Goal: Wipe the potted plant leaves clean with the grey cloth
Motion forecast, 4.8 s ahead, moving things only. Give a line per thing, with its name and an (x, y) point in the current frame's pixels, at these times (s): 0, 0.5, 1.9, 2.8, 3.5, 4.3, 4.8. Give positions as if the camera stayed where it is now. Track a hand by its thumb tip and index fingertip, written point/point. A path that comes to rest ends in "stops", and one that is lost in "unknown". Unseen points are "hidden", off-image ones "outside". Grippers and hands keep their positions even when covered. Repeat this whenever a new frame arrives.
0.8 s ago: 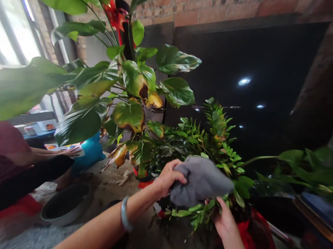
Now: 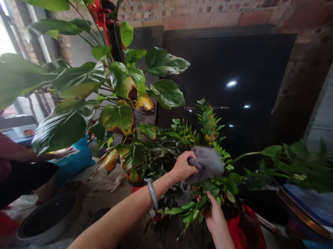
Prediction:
grey cloth with yellow underside: (206, 164) (182, 158) (139, 162) (183, 201) (191, 150) (202, 201) (183, 185)
left hand: (192, 168)/(192, 162) (173, 169)/(173, 165) (130, 175)/(125, 171) (164, 206)/(160, 198) (180, 162)/(175, 155) (192, 189)/(190, 182) (176, 181)/(180, 178)
right hand: (206, 191)/(207, 192) (207, 191)/(208, 191) (206, 193)/(206, 192) (207, 193)/(206, 192) (204, 193)/(205, 194) (206, 199)/(210, 198) (204, 193)/(206, 195)

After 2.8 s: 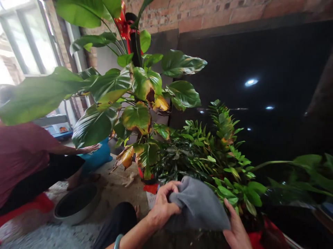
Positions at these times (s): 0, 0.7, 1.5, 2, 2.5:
grey cloth with yellow underside: (198, 204) (207, 152) (218, 206) (198, 187) (176, 219)
left hand: (178, 206)/(174, 197) (195, 164)/(190, 157) (207, 193)/(205, 186) (190, 183)/(194, 180) (170, 218)/(172, 208)
right hand: (222, 199)/(221, 198) (219, 199)/(220, 200) (222, 206)/(226, 205) (220, 199)/(221, 201) unknown

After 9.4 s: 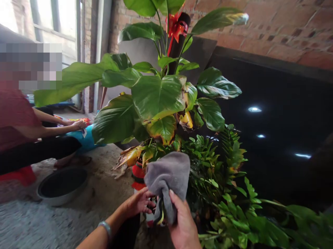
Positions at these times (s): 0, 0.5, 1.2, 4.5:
grey cloth with yellow underside: (168, 181) (181, 187) (196, 211) (236, 207)
left hand: (150, 185)/(155, 191) (152, 185)/(157, 192) (152, 185)/(157, 191) (159, 198)/(162, 194)
right hand: (169, 191)/(169, 192) (183, 199)/(180, 198) (192, 206)/(190, 213) (220, 211)/(225, 217)

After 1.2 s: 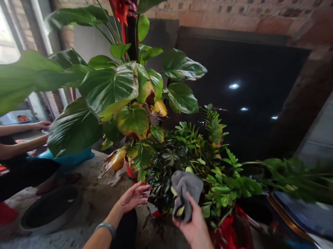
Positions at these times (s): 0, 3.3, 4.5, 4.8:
grey cloth with yellow underside: (186, 192) (218, 177) (170, 199) (200, 174)
left hand: (143, 181)/(150, 186) (153, 192)/(156, 187) (147, 180)/(151, 177) (145, 180)/(148, 178)
right hand: (182, 189)/(181, 196) (205, 185)/(211, 189) (171, 205)/(172, 207) (205, 182)/(202, 183)

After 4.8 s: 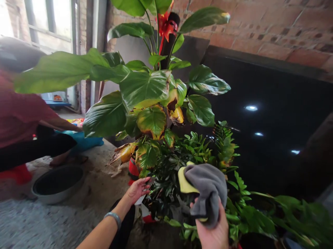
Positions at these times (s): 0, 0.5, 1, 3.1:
grey cloth with yellow underside: (204, 188) (159, 192) (167, 186) (179, 174)
right hand: (208, 198)/(205, 198) (170, 196)/(166, 195) (174, 187)/(171, 187) (174, 190)/(174, 185)

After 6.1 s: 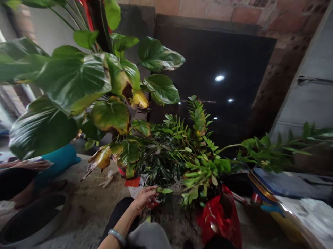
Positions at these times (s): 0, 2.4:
grey cloth with yellow underside: (148, 237) (176, 163)
left hand: (157, 190)/(157, 187) (146, 180)/(141, 180)
right hand: (180, 227)/(179, 220) (175, 172)/(175, 172)

